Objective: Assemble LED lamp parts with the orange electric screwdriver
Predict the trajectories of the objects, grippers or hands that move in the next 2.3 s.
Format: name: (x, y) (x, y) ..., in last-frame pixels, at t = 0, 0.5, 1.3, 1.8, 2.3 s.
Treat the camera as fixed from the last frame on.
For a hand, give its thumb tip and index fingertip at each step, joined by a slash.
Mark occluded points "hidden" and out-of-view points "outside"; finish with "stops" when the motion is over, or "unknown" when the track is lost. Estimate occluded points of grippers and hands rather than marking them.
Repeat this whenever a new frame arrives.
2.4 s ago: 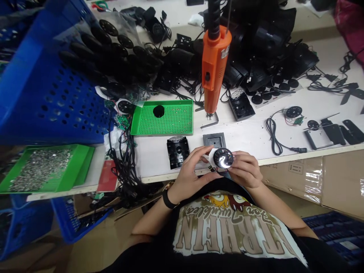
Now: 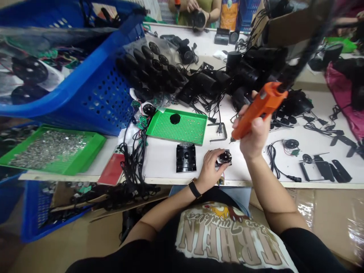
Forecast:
orange electric screwdriver: (259, 111) (295, 162) (282, 164) (280, 157) (303, 165)
right hand: (254, 120)/(251, 100) (265, 154)/(277, 140) (249, 154)/(257, 146) (248, 148)/(251, 141) (274, 154)/(290, 135)

